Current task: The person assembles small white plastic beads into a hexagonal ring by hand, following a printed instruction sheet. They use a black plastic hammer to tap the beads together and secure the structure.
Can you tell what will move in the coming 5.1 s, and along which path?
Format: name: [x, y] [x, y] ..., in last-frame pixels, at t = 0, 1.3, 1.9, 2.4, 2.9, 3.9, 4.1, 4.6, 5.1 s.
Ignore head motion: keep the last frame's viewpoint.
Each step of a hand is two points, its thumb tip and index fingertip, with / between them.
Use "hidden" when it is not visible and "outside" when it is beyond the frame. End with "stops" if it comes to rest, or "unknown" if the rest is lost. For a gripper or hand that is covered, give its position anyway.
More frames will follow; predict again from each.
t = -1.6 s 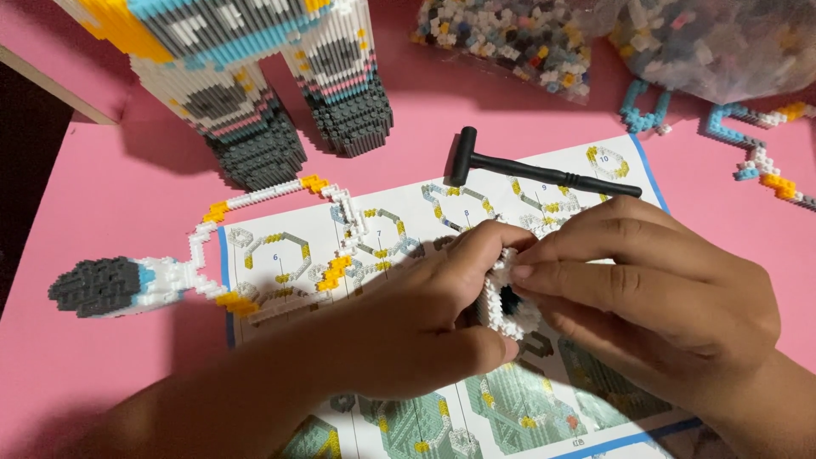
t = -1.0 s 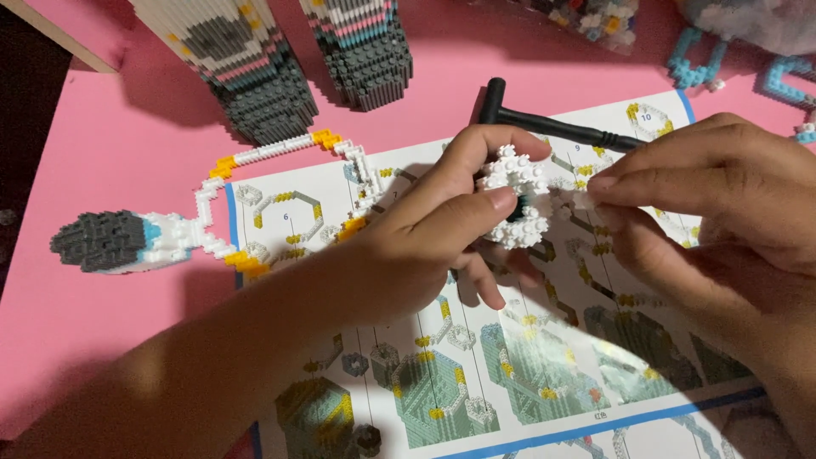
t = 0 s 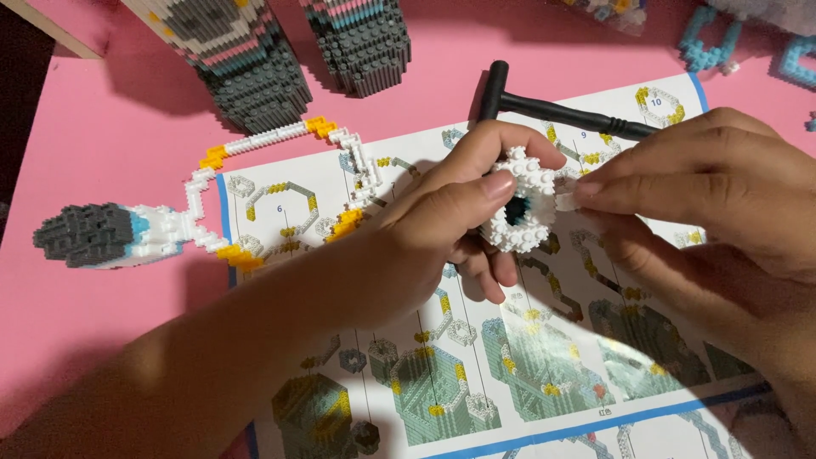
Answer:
white hollow bead assembly: [519, 201] [536, 233] stops
small white bead: [565, 194] [566, 211] [536, 205] [535, 200] [533, 203] hidden hidden hidden hidden
left hand: [506, 179]/[551, 165] [463, 199]/[575, 199] [472, 190]/[571, 205] [468, 186]/[547, 227] [476, 188]/[552, 220] [485, 200]/[560, 219] [482, 201]/[553, 219] [496, 180]/[551, 209] [491, 204]/[555, 221]
right hand: [587, 215]/[577, 189] [588, 232]/[584, 200] [573, 221]/[552, 199] [549, 201]/[553, 191] [552, 193]/[551, 197] [549, 201]/[552, 194] [550, 198]/[551, 198] stops

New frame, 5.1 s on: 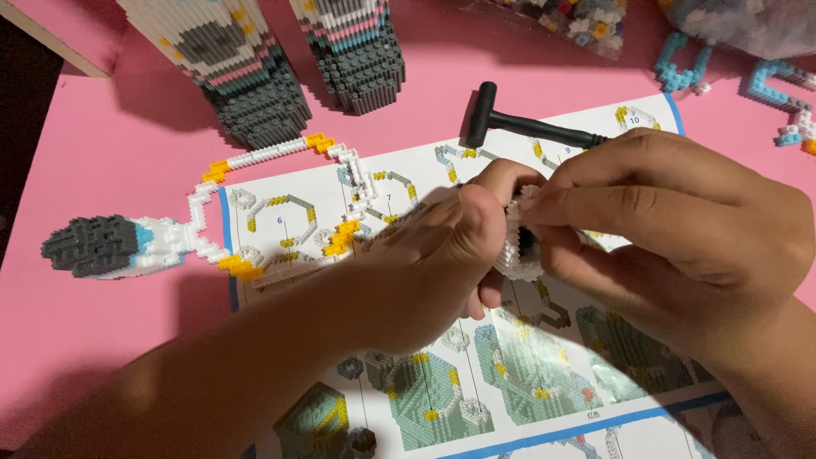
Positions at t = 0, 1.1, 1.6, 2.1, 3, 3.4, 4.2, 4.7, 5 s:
white hollow bead assembly: [518, 238] [516, 239] [520, 235] [523, 225] [523, 254] stops
small white bead: hidden hidden hidden [562, 218] [530, 222] [530, 222] hidden hidden hidden
left hand: [471, 204]/[539, 226] [469, 195]/[540, 192] [481, 198]/[539, 226] [522, 284]/[534, 191] [538, 296]/[547, 216] [539, 297]/[547, 225] [536, 296]/[548, 219] [534, 299]/[554, 226] [534, 299]/[555, 236]
right hand: [533, 199]/[535, 204] [536, 193]/[534, 204] [528, 225]/[529, 199] [578, 229]/[580, 211] [545, 244]/[552, 223] [546, 244]/[549, 228] [546, 231]/[550, 229] [536, 262]/[548, 230] [539, 261]/[544, 232]

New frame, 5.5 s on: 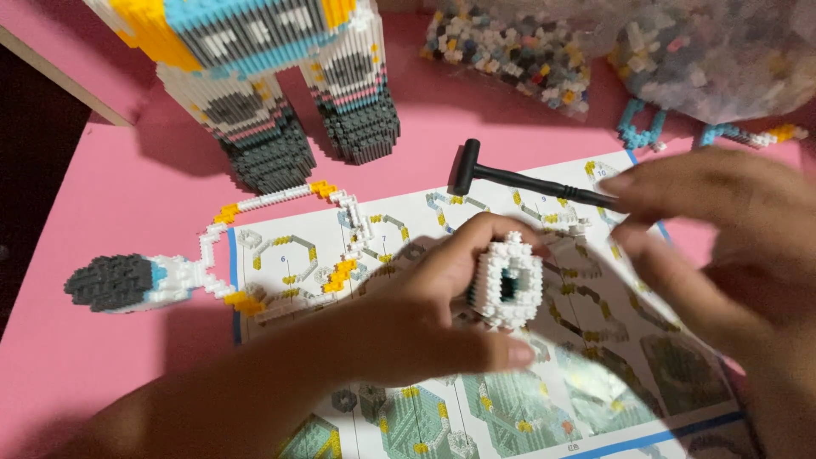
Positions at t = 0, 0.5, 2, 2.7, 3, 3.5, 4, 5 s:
white hollow bead assembly: [507, 282] [504, 294] [502, 314] stops
black plastic hammer: [532, 184] [536, 187] [586, 229] [798, 233] [587, 242] [775, 293] [594, 244] hidden
left hand: [522, 348]/[538, 261] [523, 381]/[532, 265] [506, 385]/[497, 290] [504, 388]/[510, 280] [508, 390]/[507, 293] stops
right hand: [615, 228]/[611, 183] [601, 216]/[585, 190] [652, 166]/[639, 171] [672, 169]/[656, 170] [640, 174]/[633, 182] [645, 180]/[642, 189] [645, 187]/[643, 189] [666, 185]/[653, 185]

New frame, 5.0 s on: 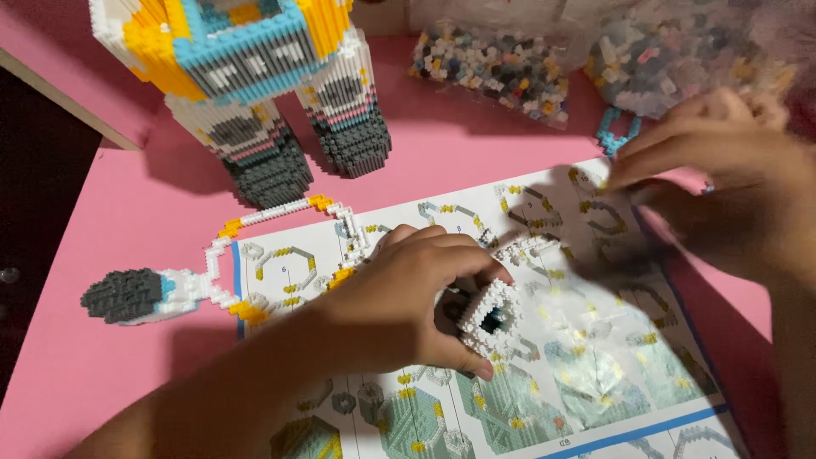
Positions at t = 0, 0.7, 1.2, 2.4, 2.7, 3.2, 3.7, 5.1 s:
white hollow bead assembly: [488, 316] [488, 317] [478, 272] [487, 243] [490, 253] [485, 254] [496, 268] [496, 264]
black plastic hammer: hidden [598, 250] [569, 121] [506, 209] stops
left hand: [491, 381]/[499, 291] [493, 385]/[493, 292] [511, 341]/[487, 241] [498, 277]/[494, 220] [504, 295]/[499, 232] [494, 291]/[506, 224] [506, 307]/[516, 237] [500, 305]/[513, 235]
right hand: [637, 185]/[625, 185] [631, 184]/[616, 185] [624, 161]/[617, 148] [570, 198]/[568, 179] [534, 253]/[527, 218] [534, 271]/[529, 242] [550, 240]/[548, 252] [551, 241]/[534, 235]

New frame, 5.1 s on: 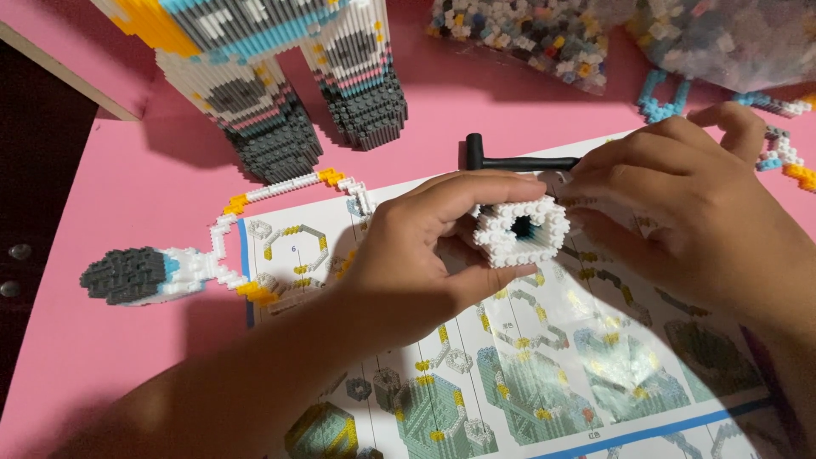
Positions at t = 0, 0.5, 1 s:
white hollow bead assembly: [520, 229] [494, 187] [449, 162]
left hand: [523, 274]/[540, 196] [509, 232]/[499, 158] [438, 170]/[451, 122]
right hand: [579, 207]/[561, 200] [602, 192]/[566, 188] [573, 248]/[583, 210]

